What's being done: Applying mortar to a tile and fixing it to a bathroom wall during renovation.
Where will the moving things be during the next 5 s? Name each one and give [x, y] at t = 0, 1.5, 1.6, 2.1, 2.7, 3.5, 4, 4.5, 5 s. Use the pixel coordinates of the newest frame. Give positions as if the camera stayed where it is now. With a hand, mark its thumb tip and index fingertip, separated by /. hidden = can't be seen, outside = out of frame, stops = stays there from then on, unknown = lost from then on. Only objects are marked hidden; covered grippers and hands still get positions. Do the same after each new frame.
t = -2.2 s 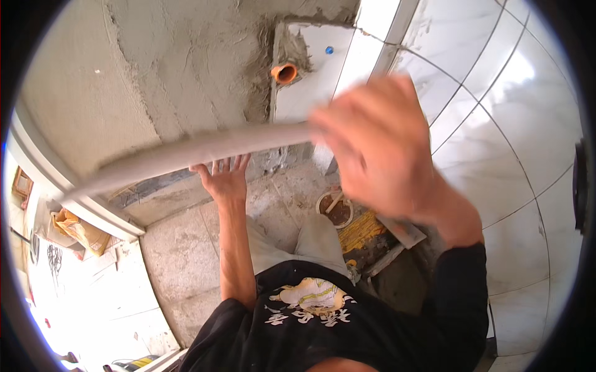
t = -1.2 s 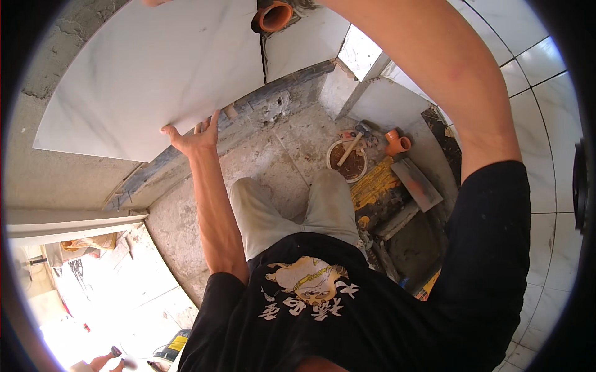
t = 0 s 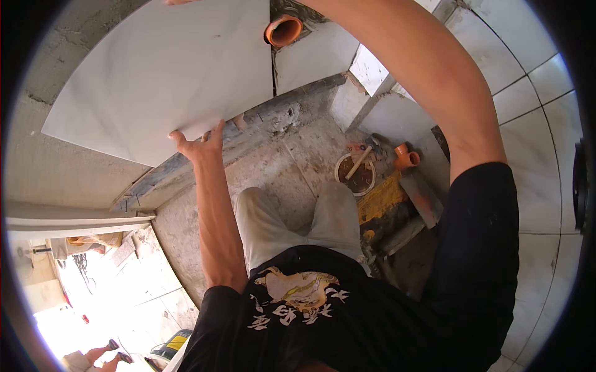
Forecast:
large white marble-look tile: [171, 79] [170, 76] [170, 75] [170, 73] [171, 76] [155, 74] [166, 77] [174, 61] [151, 77]
left hand: [168, 132]/[188, 126] [162, 158]/[155, 164] [162, 156]/[155, 164] [160, 156]/[153, 165] [159, 156]/[150, 165] [165, 133]/[143, 149] [174, 127]/[143, 150] [175, 120]/[139, 140] [145, 137]/[130, 142]
right hand: outside outside outside outside outside [168, 10]/[171, 4] outside [383, 97]/[388, 100] [360, 171]/[360, 173]

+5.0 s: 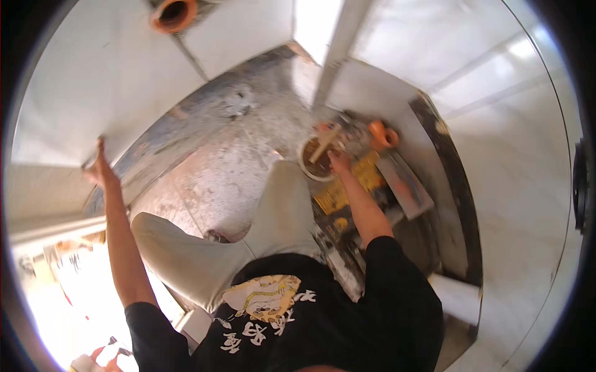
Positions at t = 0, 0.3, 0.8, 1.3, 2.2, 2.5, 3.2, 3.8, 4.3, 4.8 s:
large white marble-look tile: [98, 84] [103, 95] [111, 104] [98, 89] [96, 81] [120, 78] [117, 77] [116, 73] [112, 62] [106, 87]
rubber mallet with wooden handle: [333, 133] [336, 130] [336, 138] [136, 142] [125, 131] [118, 142] [100, 162] [98, 162] [72, 143] [83, 77]
left hand: [97, 143]/[88, 148] [102, 139]/[83, 163] [103, 137]/[85, 162] [94, 145]/[87, 160] [94, 144]/[87, 159] [81, 149]/[80, 158] [81, 149]/[81, 157] [81, 149]/[81, 157] [78, 142]/[73, 155] [75, 131]/[72, 155]
right hand: [327, 151]/[328, 153] [324, 146]/[329, 151] [343, 160]/[345, 166] [173, 153]/[178, 145] [160, 138]/[167, 129] [163, 131]/[171, 120] [135, 139]/[142, 129] [133, 141]/[139, 129] [120, 123]/[126, 108] [122, 62]/[138, 47]

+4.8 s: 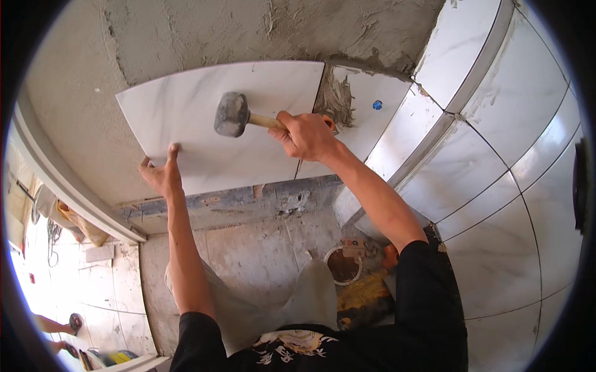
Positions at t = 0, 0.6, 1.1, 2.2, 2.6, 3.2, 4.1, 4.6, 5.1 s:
large white marble-look tile: [219, 130] [227, 110] [225, 105] [218, 120] [223, 108] [221, 117] [215, 110] [217, 110] [219, 115]
rubber mallet with wooden handle: [246, 117] [229, 135] [230, 134] [225, 127] [220, 129] [240, 121] [186, 148] [185, 144] [182, 133]
left hand: [176, 142]/[151, 156] [234, 148]/[188, 132] [237, 150]/[189, 132] [236, 145]/[190, 135] [228, 147]/[184, 142] [219, 154]/[166, 142] [224, 155]/[169, 151] [225, 155]/[182, 141] [218, 157]/[178, 149]
right hand: [272, 132]/[286, 129] [256, 151]/[272, 148] [261, 144]/[276, 140] [257, 138]/[271, 131] [247, 146]/[263, 140] [266, 133]/[279, 130] [214, 142]/[228, 134] [215, 140]/[228, 133] [214, 136]/[226, 129]

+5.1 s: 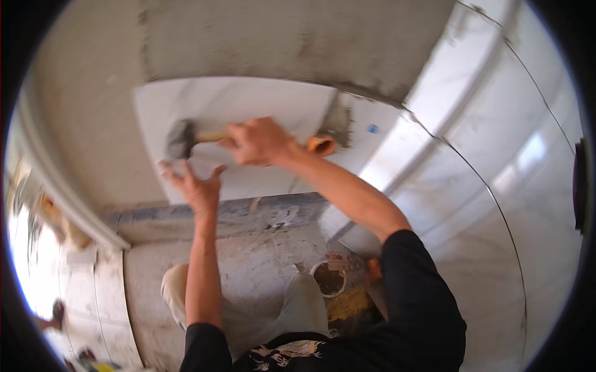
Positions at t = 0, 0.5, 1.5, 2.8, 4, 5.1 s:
large white marble-look tile: [228, 126] [237, 124] [226, 132] [234, 121] [240, 132] [225, 132]
rubber mallet with wooden handle: [194, 139] [206, 141] [316, 238] [211, 176] [190, 170] [304, 274]
left hand: [222, 168]/[184, 154] [225, 163]/[177, 151] [226, 160]/[171, 153] [190, 165]/[151, 156] [190, 162]/[147, 153] [230, 174]/[186, 162]
right hand: [226, 146]/[238, 140] [240, 150]/[255, 144] [319, 257]/[327, 262] [228, 206]/[238, 202] [221, 195]/[225, 193] [307, 288]/[315, 290]

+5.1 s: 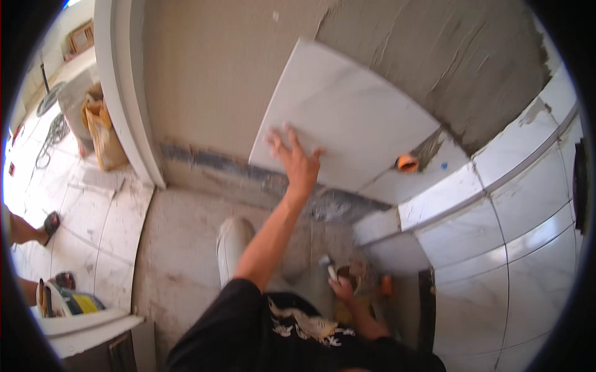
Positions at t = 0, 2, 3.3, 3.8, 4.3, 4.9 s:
large white marble-look tile: [340, 116] [349, 139] stops
rubber mallet with wooden handle: [329, 267] [316, 228] [304, 246] stops
left hand: [318, 153]/[287, 126] [226, 337]/[226, 336] unknown
right hand: [329, 280]/[334, 285] [311, 248]/[313, 250] [306, 269]/[301, 269] [373, 229]/[367, 230] [385, 210]/[381, 211] [386, 214]/[381, 214]

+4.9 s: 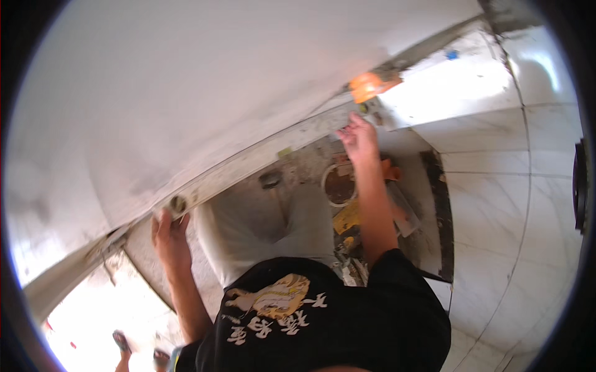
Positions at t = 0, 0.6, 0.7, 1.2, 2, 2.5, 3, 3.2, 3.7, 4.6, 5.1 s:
large white marble-look tile: [168, 93] [168, 93] [168, 93] [168, 93] [168, 93] [168, 93] [197, 74] [195, 76] [196, 71] [193, 70] [165, 82]
rubber mallet with wooden handle: [273, 187] [273, 187] [273, 187] [273, 187] [265, 178] [278, 200] [232, 197] [213, 199] [196, 181] [184, 193] [204, 230]
long metal spirit level: [279, 152] [282, 152] [280, 153] [249, 205] [197, 245] [190, 261] stops
left hand: [163, 212]/[165, 203] [160, 210]/[161, 203] [160, 212]/[161, 206] [165, 240]/[168, 232] [155, 270]/[157, 262] [162, 277]/[160, 281] [116, 208]/[115, 200] [116, 205]/[115, 200] stops
right hand: [352, 113]/[346, 113] [352, 111]/[347, 110] [351, 111]/[347, 109] [326, 165]/[319, 165] [267, 188]/[269, 188] [297, 209]/[308, 205] [268, 196]/[276, 182] [248, 189]/[251, 175] [230, 176]/[237, 155] [223, 185]/[231, 169] [240, 221]/[246, 205]

